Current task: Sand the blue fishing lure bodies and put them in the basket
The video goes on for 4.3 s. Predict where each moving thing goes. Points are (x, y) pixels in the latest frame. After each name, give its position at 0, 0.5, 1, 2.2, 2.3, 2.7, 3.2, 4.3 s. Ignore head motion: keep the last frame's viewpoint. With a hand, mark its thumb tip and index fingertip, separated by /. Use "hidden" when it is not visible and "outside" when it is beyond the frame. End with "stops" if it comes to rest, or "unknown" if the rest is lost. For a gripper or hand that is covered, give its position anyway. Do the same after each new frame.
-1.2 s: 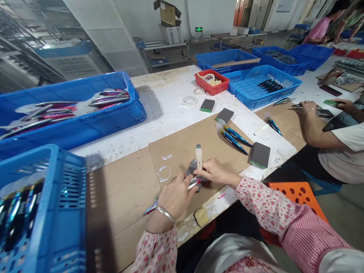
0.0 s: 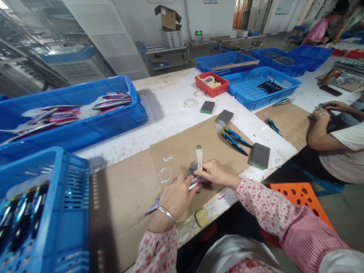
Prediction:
shiny blue and silver fishing lure: (177, 193) (176, 189) hidden (174, 186) (174, 186) (174, 186) (174, 186) (177, 186)
cream utility knife: (200, 159) (216, 164) (214, 179) (213, 182) (213, 182) (213, 182) (212, 181) (222, 162)
left hand: (196, 186)/(193, 181) (191, 178)/(190, 176) unknown
right hand: (193, 173)/(202, 175) (200, 169)/(202, 170) (198, 176)/(202, 175) (196, 175)/(200, 176) (197, 175)/(200, 176) (198, 176)/(201, 177) (197, 175)/(200, 176) (213, 164)/(220, 169)

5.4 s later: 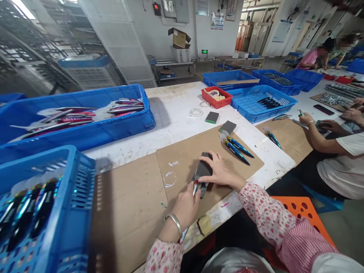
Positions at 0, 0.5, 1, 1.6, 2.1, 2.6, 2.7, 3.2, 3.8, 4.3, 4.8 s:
shiny blue and silver fishing lure: (189, 208) (190, 208) (190, 204) (190, 205) (191, 205) (192, 206) (193, 206) (195, 199) (193, 201) (182, 196) (181, 199)
gray and green sanding sponge: (205, 166) (205, 170) (206, 154) (206, 160) (207, 169) (205, 154) (206, 169) (205, 152) (208, 156) (210, 163) (192, 165)
right hand: (199, 179)/(199, 160) (200, 168)/(200, 161) (201, 165)/(201, 158) (200, 166)/(200, 159) (201, 165)/(201, 159) (201, 164)/(201, 158) (201, 166)/(201, 159) (200, 164)/(201, 158) (202, 163)/(203, 156) (202, 169)/(200, 161) (194, 171)/(191, 164)

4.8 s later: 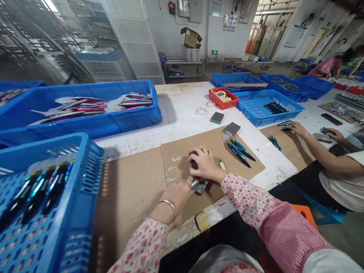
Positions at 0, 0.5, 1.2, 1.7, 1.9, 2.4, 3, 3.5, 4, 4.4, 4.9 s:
gray and green sanding sponge: (195, 162) (207, 163) (212, 158) (197, 163) (210, 160) (201, 159) (211, 160) (195, 163) (206, 160) stops
right hand: (196, 169)/(194, 162) (199, 169)/(196, 163) (204, 166)/(201, 160) (198, 167)/(196, 161) (201, 167)/(199, 161) (201, 164)/(200, 159) (202, 164)/(200, 158) (198, 166)/(196, 160) (201, 165)/(199, 160) stops

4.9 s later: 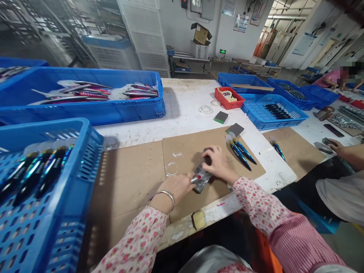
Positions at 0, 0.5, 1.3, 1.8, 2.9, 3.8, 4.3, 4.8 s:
shiny blue and silver fishing lure: (179, 189) (179, 190) (179, 186) (182, 192) (188, 201) stops
left hand: (193, 186)/(190, 180) (193, 186)/(191, 178) (193, 183)/(192, 177) (195, 186)/(196, 174) (201, 186)/(200, 178) stops

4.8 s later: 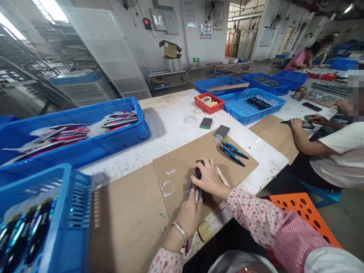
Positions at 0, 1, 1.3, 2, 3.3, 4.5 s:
shiny blue and silver fishing lure: (192, 212) (184, 207) (181, 205) (182, 205) (194, 217) (194, 220)
gray and green sanding sponge: (199, 172) (211, 158) (201, 166) (200, 167) (202, 177) (200, 176)
left hand: (201, 197)/(197, 187) (191, 201)/(192, 186) (190, 197)/(191, 184) (191, 197)/(192, 184) (197, 206)/(191, 197) (197, 207)/(192, 197)
right hand: (193, 173)/(194, 167) (207, 159)/(206, 153) (196, 174)/(194, 168) (196, 173)/(194, 168) (198, 176)/(197, 170) (196, 176)/(195, 171)

